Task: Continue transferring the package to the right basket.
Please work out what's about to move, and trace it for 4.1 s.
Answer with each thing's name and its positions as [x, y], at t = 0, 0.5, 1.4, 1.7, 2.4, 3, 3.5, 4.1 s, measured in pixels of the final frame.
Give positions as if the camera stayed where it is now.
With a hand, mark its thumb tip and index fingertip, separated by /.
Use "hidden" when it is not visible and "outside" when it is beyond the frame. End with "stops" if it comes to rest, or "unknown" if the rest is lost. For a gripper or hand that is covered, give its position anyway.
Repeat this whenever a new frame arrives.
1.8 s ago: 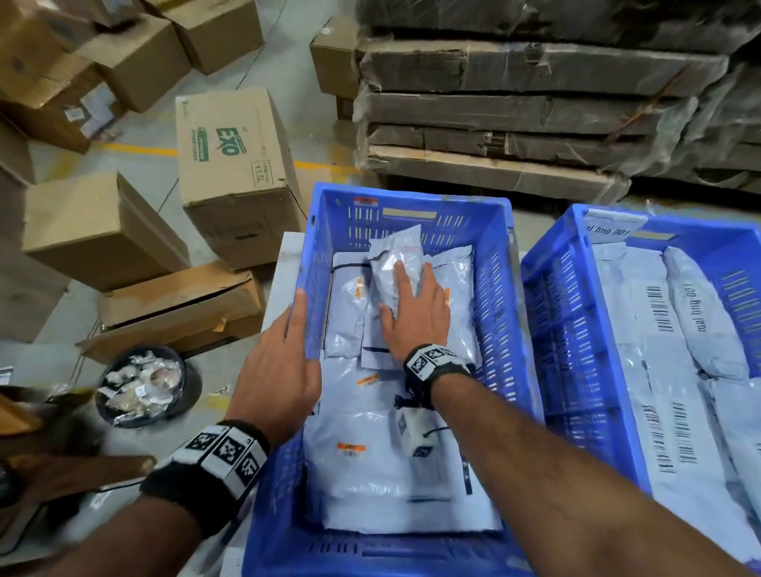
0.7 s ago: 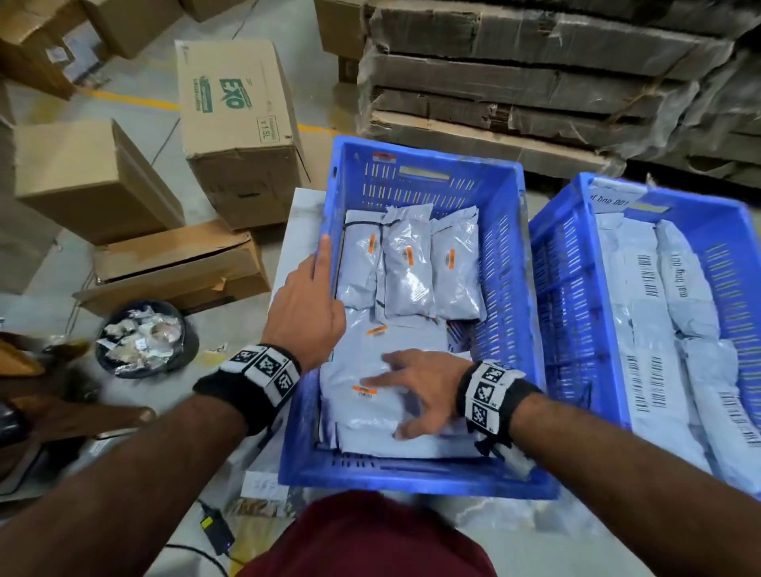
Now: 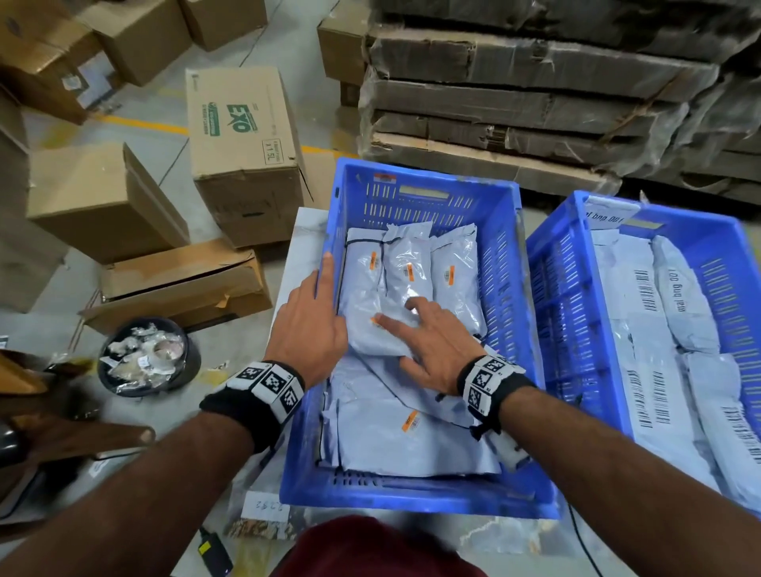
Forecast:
grey mailer package with black stripe: [386, 327] [382, 273] [374, 273] [375, 284] stops
flat grey mailer package with tape patch: [416, 390] [416, 390] [416, 390] [392, 370] [369, 399] [374, 398] [382, 460] [397, 389]
right hand: [399, 356]/[382, 315] [378, 296]/[389, 260] [375, 324]/[370, 291] [409, 412]/[415, 370] [413, 387]/[408, 376] [394, 416]/[388, 383] [406, 477]/[378, 434] [416, 403]/[415, 342]

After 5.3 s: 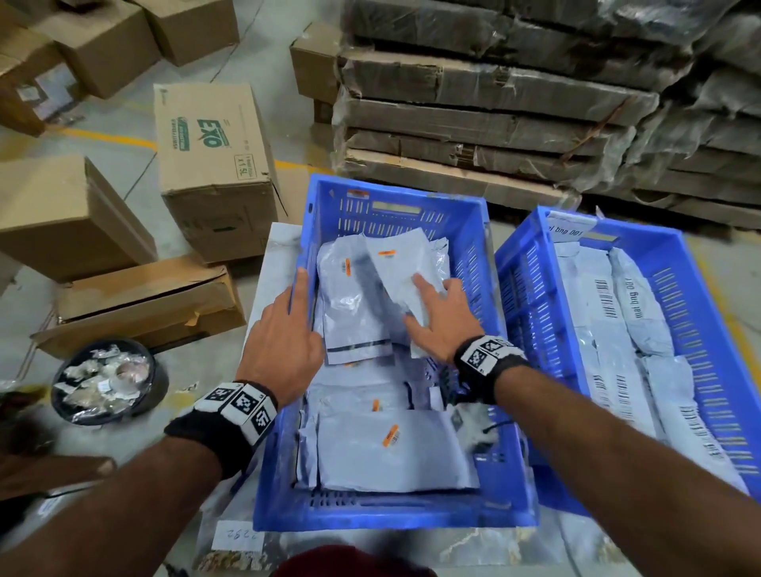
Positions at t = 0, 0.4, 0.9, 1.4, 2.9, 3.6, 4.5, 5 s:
flat grey mailer package with tape patch: [410, 285] [349, 285] [345, 285] [339, 291] stops
flat grey mailer package with slanted orange sticker: [395, 450] [395, 450] [395, 450] [395, 450] [370, 405] [403, 284] [388, 290] [388, 290]
right hand: [404, 317]/[418, 276] [338, 323]/[359, 278] [333, 301]/[353, 271] [351, 372]/[337, 333] [387, 450]/[344, 395] [384, 297]/[407, 259] [374, 401]/[352, 359] [381, 435]/[332, 399]

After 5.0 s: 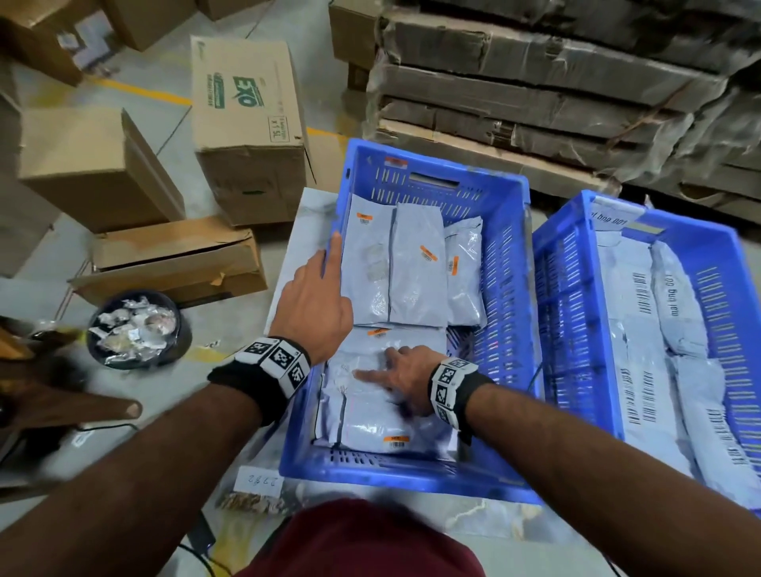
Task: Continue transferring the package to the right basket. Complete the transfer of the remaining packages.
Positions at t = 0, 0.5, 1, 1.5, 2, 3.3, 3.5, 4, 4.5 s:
grey mailer package with black stripe: [380, 381] [388, 357] [472, 248] [486, 245] [473, 260] stops
puffy grey mailer package with black stripe: [390, 426] [390, 426] [390, 426] [390, 426] [390, 426] [374, 421] [371, 425] [373, 426] [389, 379]
grey mailer package with black stripe: hidden hidden [371, 382] [371, 382] [371, 382] [371, 382] [349, 388] [351, 387] [386, 341]
right hand: [400, 405]/[354, 366] [405, 367]/[374, 331] [453, 282]/[471, 230] [439, 274]/[463, 242] [398, 366]/[381, 352] [386, 453]/[374, 381] [395, 453]/[366, 391] [399, 452]/[369, 398] [402, 401]/[387, 369]

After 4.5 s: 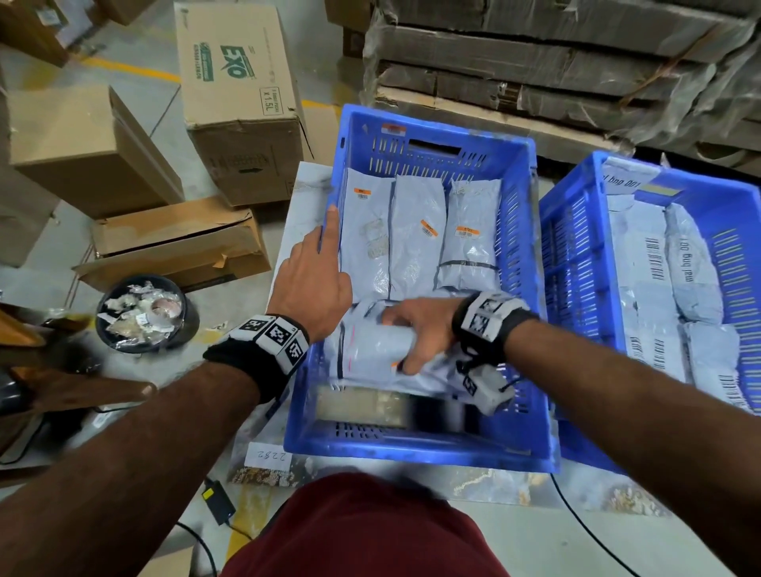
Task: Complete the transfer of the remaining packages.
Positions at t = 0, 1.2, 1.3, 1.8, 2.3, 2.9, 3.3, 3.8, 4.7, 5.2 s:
flat grey mailer package with orange sticker: hidden [377, 320] [377, 320] [381, 359] [385, 360] [361, 361] stops
puffy grey mailer package with black stripe: [392, 355] [411, 228] [411, 228] [411, 228] [411, 228] [411, 228] [412, 224] [405, 268] [405, 367] [408, 366]
grey mailer package with black stripe: [386, 315] [415, 170] stops
right hand: [406, 375]/[390, 344] [408, 347]/[391, 311] [410, 341]/[388, 305] [355, 379]/[367, 345] [368, 372]/[379, 320] [361, 394]/[343, 326] [399, 269]/[394, 219] [401, 302]/[405, 250] [410, 373]/[419, 352] [410, 374]/[383, 308]

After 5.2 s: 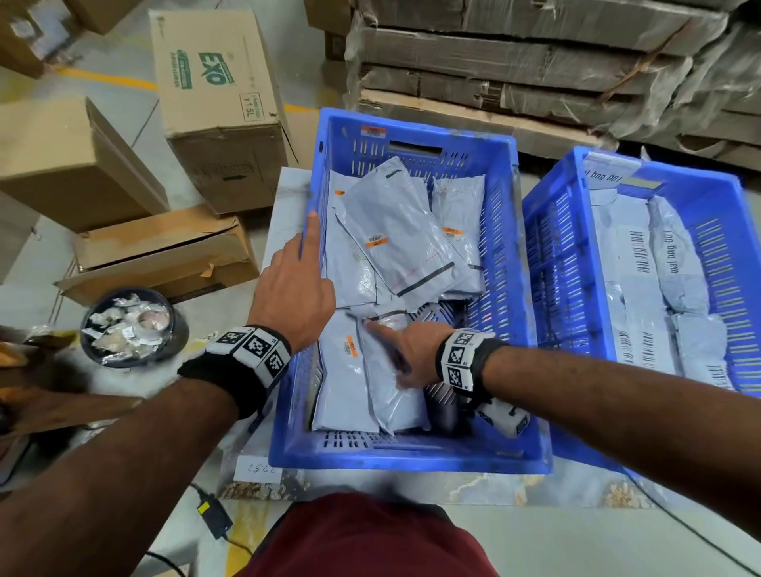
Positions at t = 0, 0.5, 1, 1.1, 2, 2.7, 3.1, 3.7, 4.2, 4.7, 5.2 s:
puffy grey mailer package with black stripe: [392, 372] [401, 374] [374, 385] stops
grey mailer package with black stripe: [396, 236] [396, 236] [388, 229] [387, 232] [374, 277] [364, 268] [365, 265] [444, 321] [436, 366] [442, 367] [434, 367]
right hand: [400, 378]/[369, 312] [392, 370]/[389, 322] [399, 283]/[401, 222] [394, 286]/[397, 225] [336, 364]/[353, 303] [370, 298]/[371, 255] [364, 313]/[375, 252] [432, 340]/[457, 292] [413, 361]/[425, 315] [421, 372]/[421, 333] [413, 285]/[425, 266]

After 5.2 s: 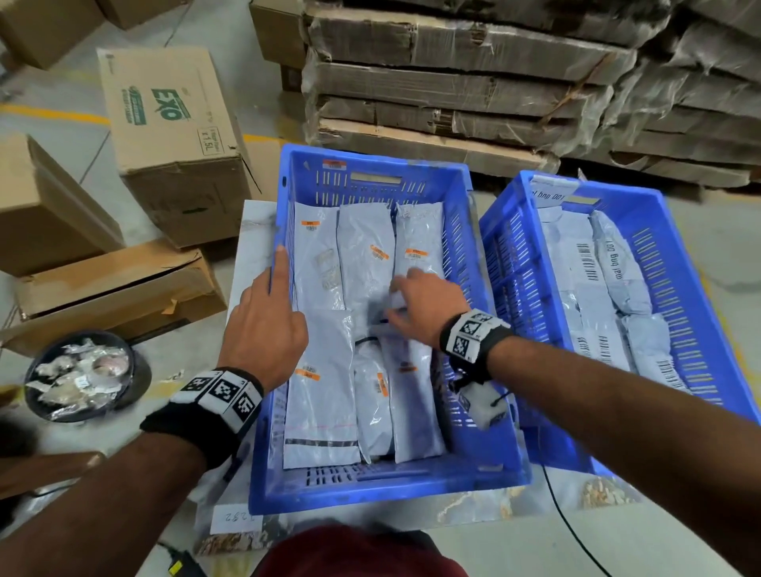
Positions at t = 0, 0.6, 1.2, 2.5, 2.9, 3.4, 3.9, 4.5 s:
flat grey mailer package with slanted orange sticker: [365, 262] [365, 262] [365, 262] [371, 244] [384, 240] [319, 388] [320, 392] [326, 384]
grey mailer package with black stripe: [420, 250] [417, 248] [419, 372] [424, 393] stops
right hand: [385, 310]/[394, 291] [401, 279]/[423, 226] [401, 402]/[402, 325] [363, 276]/[369, 242] [391, 238]/[391, 216] [325, 396]/[326, 361] [320, 399]/[312, 354] [342, 300]/[371, 246]

